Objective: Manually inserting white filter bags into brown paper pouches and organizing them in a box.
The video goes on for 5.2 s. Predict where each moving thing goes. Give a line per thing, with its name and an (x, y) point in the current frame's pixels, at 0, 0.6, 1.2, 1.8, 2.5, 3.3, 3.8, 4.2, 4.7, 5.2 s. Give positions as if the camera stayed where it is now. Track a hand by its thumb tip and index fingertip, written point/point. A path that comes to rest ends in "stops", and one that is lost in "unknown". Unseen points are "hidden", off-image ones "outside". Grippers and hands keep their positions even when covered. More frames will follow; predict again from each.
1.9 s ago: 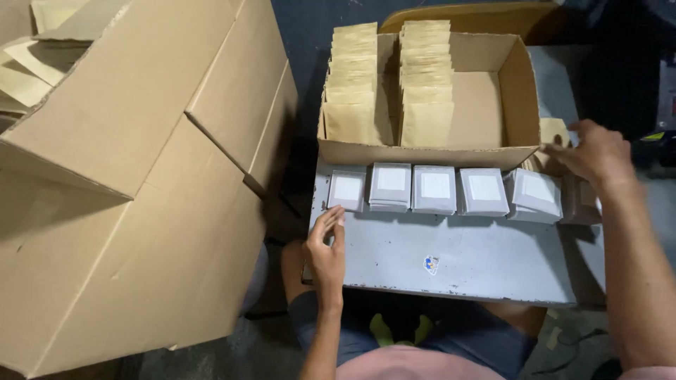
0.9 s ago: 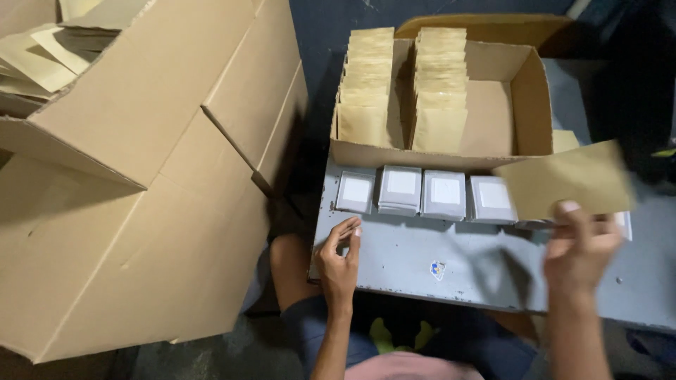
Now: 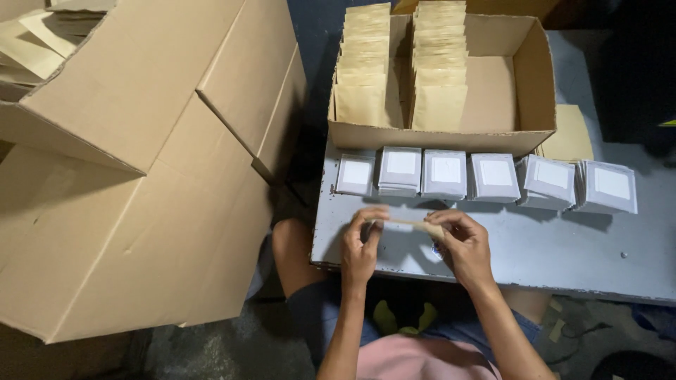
brown paper pouch: (407, 225) (401, 220) (393, 224) (394, 222) (402, 227) (420, 216) (403, 229) (395, 221) (328, 213) (294, 218)
left hand: (380, 219)/(390, 218) (371, 221)/(349, 195) (360, 217)/(366, 221) (364, 215)/(369, 221) (372, 214)/(378, 216) (378, 218)/(379, 222) (366, 212)/(372, 215) (365, 223)/(337, 200) (344, 195)/(296, 197) (299, 219)/(262, 219)
right hand: (432, 230)/(432, 222) (438, 225)/(445, 217) (426, 227)/(443, 222) (418, 229)/(423, 221) (428, 229)/(423, 231) (457, 215)/(437, 208) (436, 228)/(423, 230) (409, 258)/(405, 231) (376, 242)/(367, 227) (347, 198)/(338, 178)

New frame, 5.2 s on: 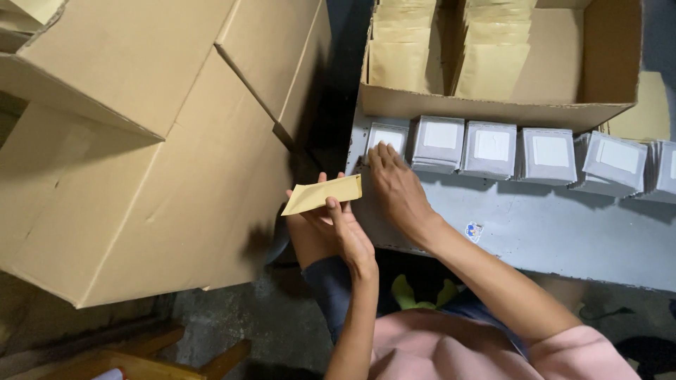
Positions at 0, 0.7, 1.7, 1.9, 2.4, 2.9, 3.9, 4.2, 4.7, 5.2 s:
brown paper pouch: (323, 194) (325, 195) (388, 187) (395, 190) (407, 194) (413, 197) (438, 202) (447, 187) (535, 52) (501, 74)
white filter bag: (387, 140) (384, 156) (450, 207) (451, 210) (452, 207) hidden hidden hidden hidden hidden
left hand: (329, 196)/(287, 193) (326, 197)/(296, 189) (398, 186)/(356, 179) (412, 191)/(358, 182) (423, 195)/(364, 184) (411, 193)/(379, 183) (418, 188)/(416, 191) (432, 170)/(427, 177) (487, 54)/(488, 30) (467, 73)/(467, 60)
right hand: (380, 173)/(372, 151) (402, 162)/(399, 153) (442, 210)/(452, 209) (444, 213)/(451, 209) (446, 211)/(452, 203) (453, 216)/(479, 197) (432, 224)/(437, 216) (441, 210)/(444, 204) (553, 47)/(579, 48) (521, 80)/(538, 60)

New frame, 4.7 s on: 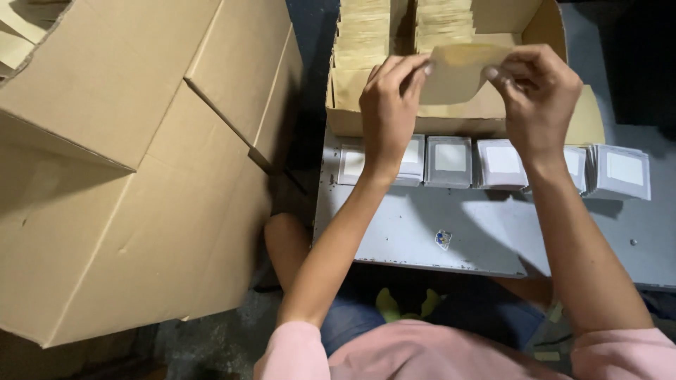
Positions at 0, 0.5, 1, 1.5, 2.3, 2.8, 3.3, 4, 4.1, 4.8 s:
brown paper pouch: (463, 72) (446, 91) stops
brown paper pouch: (584, 118) (584, 118) (584, 118) (580, 107) (633, 88) (411, 213) (393, 200) (399, 220) (400, 219) (412, 224)
left hand: (427, 75)/(425, 55) (419, 91)/(417, 79) (412, 90)/(415, 71) (374, 173)/(374, 168) (373, 199)/(375, 194) (390, 209)/(374, 185) (369, 203)/(356, 193) (360, 212)/(358, 183) (376, 210)/(362, 180) (389, 219)/(388, 221)
right hand: (481, 66)/(502, 67) (466, 95)/(478, 77) (496, 75)/(507, 54) (570, 110)/(611, 93) (657, 99)/(650, 120) (416, 226)/(429, 196) (423, 216)/(430, 196) (430, 219)/(429, 218) (437, 209)/(429, 214) (423, 215)/(413, 212)

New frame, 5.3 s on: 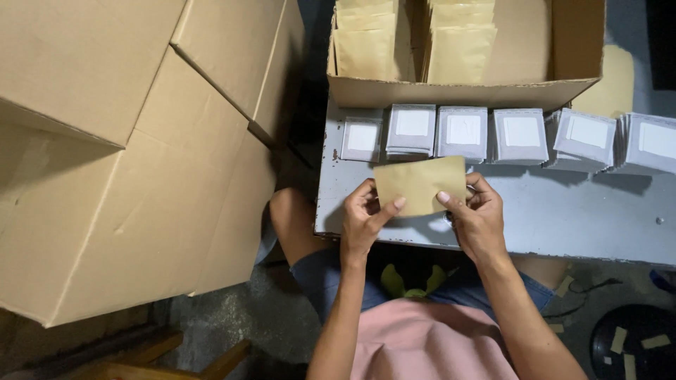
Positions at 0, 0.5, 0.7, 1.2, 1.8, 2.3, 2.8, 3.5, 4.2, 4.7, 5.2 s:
brown paper pouch: (420, 186) (404, 181) (402, 181) (399, 182) (400, 184) (407, 195) (405, 193) (406, 198) (397, 202) (387, 206) (380, 203)
left hand: (406, 200)/(394, 192) (368, 187)/(368, 192) (371, 182)/(370, 183) (375, 182)/(370, 180) (374, 182)/(370, 181) (379, 188)/(375, 191) (396, 197)/(376, 187) (367, 188)/(372, 189) (356, 196)/(366, 190) (373, 216)/(339, 165) (403, 219)/(343, 165)
right hand: (437, 192)/(448, 187) (437, 188)/(442, 183) (431, 195)/(444, 177) (434, 191)/(451, 179) (427, 197)/(436, 181) (435, 193)/(440, 187) (436, 200)/(436, 190) (429, 206)/(426, 207) (433, 205)/(428, 204) (407, 250)/(405, 216) (393, 249)/(393, 211)

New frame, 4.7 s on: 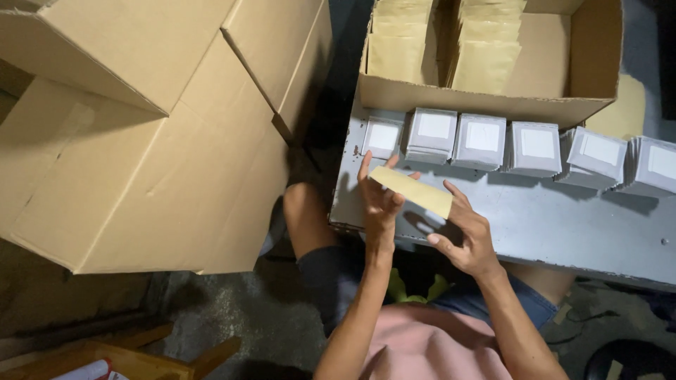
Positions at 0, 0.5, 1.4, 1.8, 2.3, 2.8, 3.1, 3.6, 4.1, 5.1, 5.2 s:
brown paper pouch: (412, 191) (405, 188) (317, 182) (316, 183) (317, 186) (319, 185) (329, 178) (378, 163) (384, 161) (400, 166) (397, 165)
white filter bag: (382, 137) (382, 137) (382, 134) (371, 155) (369, 164) (380, 187) (406, 193) (451, 182) (441, 188) stops
left hand: (401, 195)/(368, 151) (427, 203)/(371, 151) (322, 181)/(277, 183) (319, 188)/(277, 185) (320, 189)/(279, 186) (323, 191)/(281, 185) (338, 181)/(287, 177) (391, 160)/(338, 150) (395, 156)/(347, 145) (419, 169)/(365, 142) (416, 167)/(364, 144)
right hand: (427, 235)/(427, 203) (413, 234)/(417, 196) (364, 158)/(368, 136) (367, 171)/(372, 159) (370, 182)/(373, 145) (381, 201)/(385, 171) (401, 203)/(412, 177) (450, 186)/(461, 175) (436, 186)/(447, 182) stops

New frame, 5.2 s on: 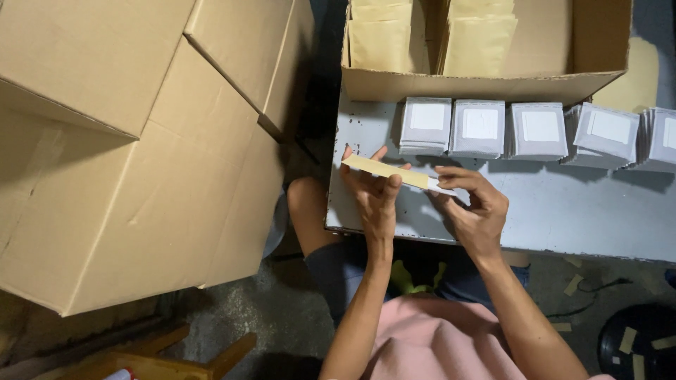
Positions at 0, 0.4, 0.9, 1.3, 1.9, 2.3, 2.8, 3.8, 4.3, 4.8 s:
brown paper pouch: (386, 172) (387, 171) (392, 181) (458, 181) (554, 69) outside outside outside outside outside
left hand: (404, 176)/(350, 150) (407, 176)/(351, 151) (389, 187)/(363, 154) (407, 193)/(411, 161) (511, 75)/(511, 70) outside outside outside outside outside
right hand: (431, 188)/(438, 184) (430, 190)/(442, 183) (425, 203)/(453, 177) (468, 187)/(479, 182) (582, 70)/(586, 61) outside outside outside outside outside

